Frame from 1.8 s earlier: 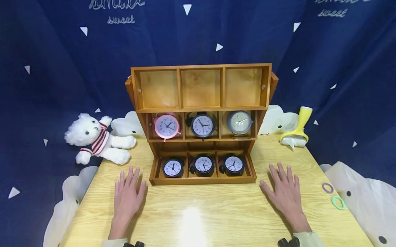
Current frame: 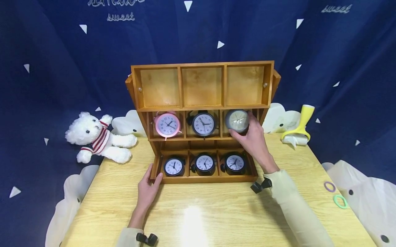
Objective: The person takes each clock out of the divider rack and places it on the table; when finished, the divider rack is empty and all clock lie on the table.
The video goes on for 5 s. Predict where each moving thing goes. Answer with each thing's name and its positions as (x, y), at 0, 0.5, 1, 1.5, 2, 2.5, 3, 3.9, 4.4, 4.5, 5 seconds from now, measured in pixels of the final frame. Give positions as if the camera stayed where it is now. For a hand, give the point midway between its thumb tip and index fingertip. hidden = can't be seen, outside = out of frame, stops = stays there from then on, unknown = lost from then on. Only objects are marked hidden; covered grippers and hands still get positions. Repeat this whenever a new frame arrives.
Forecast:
gray-blue alarm clock: (238, 121) (237, 121) (237, 121) (242, 121) (249, 127) (264, 135) (279, 139) (267, 139) (265, 139) stops
right hand: (240, 121) (238, 121) (237, 122) (242, 123) (251, 127) (265, 135) (279, 140) (266, 139) (263, 142) stops

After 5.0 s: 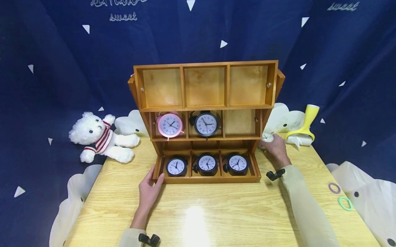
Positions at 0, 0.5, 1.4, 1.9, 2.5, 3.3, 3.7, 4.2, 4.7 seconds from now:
right hand: (266, 141) (266, 140) (278, 137) (280, 140) (267, 143) (231, 136) (215, 130) (209, 126) (208, 125)

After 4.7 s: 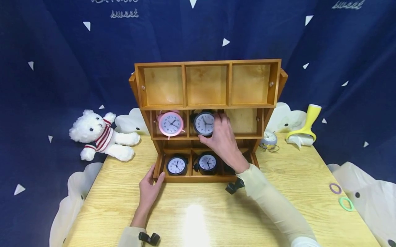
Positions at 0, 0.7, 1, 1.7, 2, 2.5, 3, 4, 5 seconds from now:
black alarm clock: (205, 123) (209, 124) (214, 127) (240, 141) (261, 147) (295, 148) (306, 151) (313, 159) (317, 160)
right hand: (209, 124) (210, 126) (215, 128) (243, 142) (265, 148) (298, 150) (309, 153) (317, 160) (319, 153)

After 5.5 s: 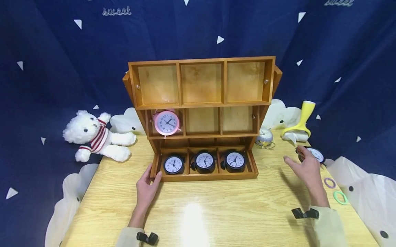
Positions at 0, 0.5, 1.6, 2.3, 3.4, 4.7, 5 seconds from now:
black alarm clock: (235, 161) (235, 161) (235, 161) (234, 160) (236, 158) (262, 160) (277, 161)
right hand: (293, 151) (266, 158) (238, 160) (237, 161) (237, 159) (265, 159) (279, 160)

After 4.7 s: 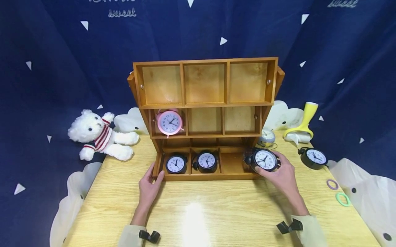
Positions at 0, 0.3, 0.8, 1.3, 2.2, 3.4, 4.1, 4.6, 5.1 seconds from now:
black alarm clock: (264, 161) (279, 161) (293, 160) (291, 161) (290, 158) stops
right hand: (267, 160) (281, 161) (294, 159) (293, 161) (294, 160) (278, 156) (246, 160) (224, 161) (214, 160)

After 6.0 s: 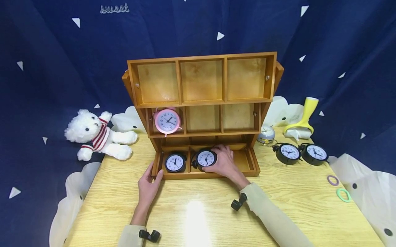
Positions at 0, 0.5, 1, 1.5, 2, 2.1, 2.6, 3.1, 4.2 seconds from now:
black alarm clock: (206, 159) (207, 156) (215, 153) (229, 155) (252, 156) (258, 156) (287, 163) (304, 176) (310, 181)
right hand: (208, 161) (210, 157) (217, 154) (232, 155) (255, 157) (262, 157) (289, 164) (305, 177) (313, 182)

